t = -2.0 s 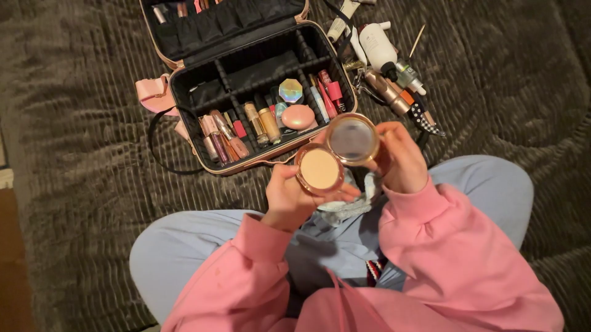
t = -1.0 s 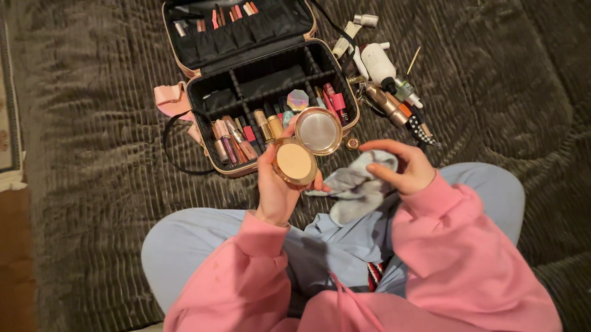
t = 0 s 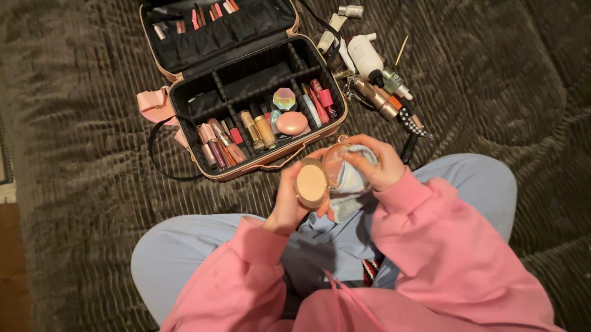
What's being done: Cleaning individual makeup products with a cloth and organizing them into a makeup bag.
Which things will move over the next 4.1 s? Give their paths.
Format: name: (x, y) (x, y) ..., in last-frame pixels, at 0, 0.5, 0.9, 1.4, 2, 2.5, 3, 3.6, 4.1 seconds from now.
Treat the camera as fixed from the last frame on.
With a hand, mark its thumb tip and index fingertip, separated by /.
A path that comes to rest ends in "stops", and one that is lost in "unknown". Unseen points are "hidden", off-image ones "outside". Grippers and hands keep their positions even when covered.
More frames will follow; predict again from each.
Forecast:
round gold powder compact: (323, 175) (325, 180) (318, 172) (306, 159) (317, 171) (322, 173) (310, 169) (327, 176) (316, 172)
light blue cloth: (352, 182) (343, 187) (344, 183) (342, 187) (342, 185) stops
left hand: (299, 162)/(325, 147) (309, 171)/(331, 157) (290, 157)/(322, 149) (274, 150)/(304, 134) (289, 162)/(318, 145) (296, 163)/(326, 154) (279, 158)/(311, 145) (302, 171)/(327, 154) (287, 162)/(320, 149)
right hand: (342, 155)/(340, 141) (330, 175)/(340, 155) (342, 154)/(341, 142) (341, 161)/(347, 153) (336, 153)/(338, 161) (324, 168)/(335, 156) (340, 155)/(330, 148) (323, 163)/(336, 156) (347, 148)/(339, 156)

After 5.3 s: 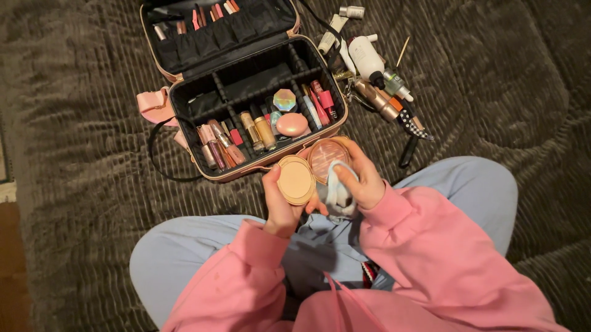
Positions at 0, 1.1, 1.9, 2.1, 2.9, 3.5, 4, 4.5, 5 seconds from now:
round gold powder compact: (311, 172) (321, 175) (316, 178) (312, 177) (307, 163) (296, 154) (317, 165) (310, 160) (309, 147)
light blue cloth: (340, 191) (338, 195) (339, 186) (339, 188) (329, 203) (330, 195) (326, 182) (327, 181) (332, 183)
left hand: (277, 166)/(308, 150) (294, 173)/(324, 161) (287, 172)/(315, 152) (280, 169)/(313, 152) (265, 154)/(303, 140) (253, 158)/(288, 137) (271, 162)/(327, 182) (264, 161)/(313, 171) (280, 168)/(303, 148)
right hand: (334, 167)/(331, 139) (314, 177)/(325, 143) (336, 152)/(333, 143) (335, 158)/(330, 140) (322, 181)/(328, 144) (328, 172)/(336, 166) (325, 178)/(324, 178) (320, 188)/(315, 191) (325, 196)/(317, 195)

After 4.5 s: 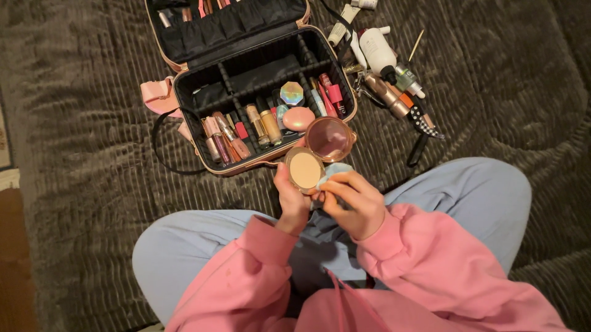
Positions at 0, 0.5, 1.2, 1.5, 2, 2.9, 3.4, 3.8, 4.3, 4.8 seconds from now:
round gold powder compact: (317, 155) (316, 142) (313, 152) (317, 157) (286, 142) (318, 168) (310, 165) (323, 174) (330, 160) (317, 130)
light blue cloth: (334, 177) (339, 180) (338, 177) (337, 174) (335, 179) (348, 201) (343, 196) (344, 197) (339, 200) (324, 187)
left hand: (270, 155)/(320, 167) (286, 162)/(310, 142) (298, 168)/(318, 145) (313, 181)/(308, 146) (270, 158)/(295, 133) (293, 151)/(329, 156) (300, 152)/(325, 141) (315, 159)/(341, 157) (334, 164)/(333, 167) (352, 219)/(343, 202)
right hand: (327, 185)/(321, 188) (332, 193)/(323, 191) (325, 188)/(324, 190) (329, 189)/(326, 189) (332, 178)/(326, 178) (361, 157)/(350, 146) (345, 169)/(345, 160) (333, 179)/(331, 182) (339, 166)/(343, 171) (327, 138)/(336, 122)

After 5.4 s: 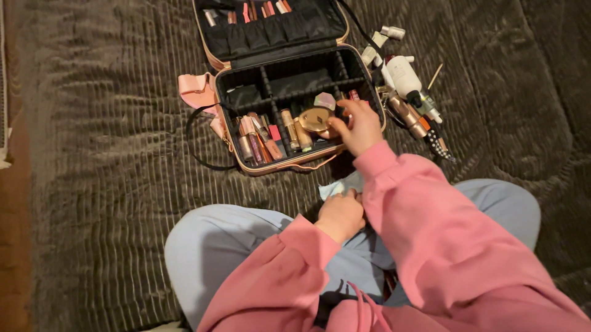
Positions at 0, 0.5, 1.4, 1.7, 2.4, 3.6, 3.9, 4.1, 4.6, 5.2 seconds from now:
light blue cloth: (340, 187) (367, 192) (397, 204) (398, 204) (415, 195) (395, 184) (387, 190) (392, 192) (389, 195) (385, 189)
small gold makeup pot: (372, 149) (372, 149) (372, 149) hidden hidden (389, 165) (382, 163) (382, 173) (379, 175) (385, 156)
left hand: (362, 220)/(353, 209) (352, 225)/(350, 206) (371, 166)/(372, 152) (383, 151)/(379, 140) (376, 174)/(382, 169) (402, 176)/(393, 152) (392, 175)/(389, 146) (389, 186)/(395, 156) (386, 189)/(391, 155) (387, 159)/(382, 140)
right hand: (330, 120)/(338, 104) (401, 156)/(399, 151) (404, 211)/(393, 204) (396, 202)/(389, 197) (404, 167)/(408, 167) (399, 149)/(400, 152) (388, 164)/(387, 159) (377, 176)/(379, 164) (373, 177)/(375, 165) (393, 158)/(396, 140)

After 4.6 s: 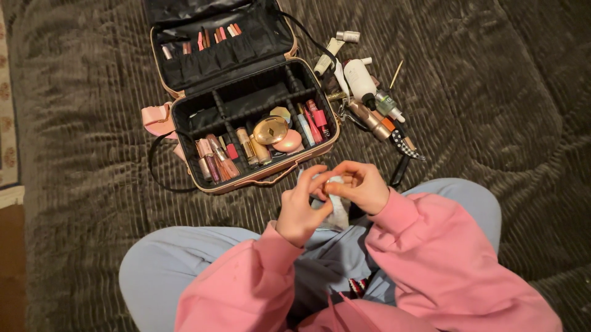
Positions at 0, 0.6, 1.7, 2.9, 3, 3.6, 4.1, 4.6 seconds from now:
light blue cloth: (336, 207) (327, 202) (319, 198) (336, 194) (341, 187) (396, 148) (393, 158) (354, 208)
small gold makeup pot: (325, 187) (318, 171) (276, 151) (272, 152) stops
white bottle with black cap: (360, 81) (360, 81) (360, 81) (360, 81) (360, 81) (363, 76) (364, 136) (367, 166)
left hand: (329, 202)/(326, 169) (317, 175)/(314, 155) (358, 223)/(351, 219) (324, 192)/(337, 184) (325, 177)/(332, 169) (371, 87)/(370, 60) (366, 123)/(363, 108) (382, 154)/(381, 143)
right hand: (321, 189)/(325, 177) (335, 170)/(338, 152) (284, 154)/(287, 146) (350, 177)/(348, 158) (359, 168)/(366, 146) (413, 130)/(423, 138) (359, 160)/(384, 139) (346, 189)/(357, 139)

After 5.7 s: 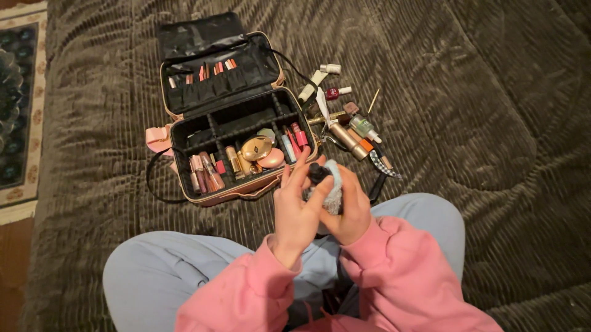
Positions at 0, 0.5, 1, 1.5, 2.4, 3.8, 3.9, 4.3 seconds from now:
light blue cloth: (331, 192) (307, 205) (328, 190) (301, 226) (305, 267) (318, 246) (313, 250) (310, 255)
white bottle with black cap: (322, 187) (301, 196) (289, 233) (268, 243) (279, 221) (252, 139) (242, 118) (258, 109)
left hand: (330, 178)/(324, 161) (303, 183)/(300, 166) (277, 179)/(308, 192) (279, 205)/(298, 234) (285, 200)/(280, 205) (258, 152)/(243, 128) (255, 132)/(230, 115) (265, 122)/(251, 102)
right hand: (309, 201)/(334, 170) (303, 210)/(314, 170) (349, 173)/(331, 169) (299, 243)/(294, 215) (296, 236)/(294, 253) (330, 191)/(324, 227) (328, 201)/(320, 236) (319, 216)/(307, 242)

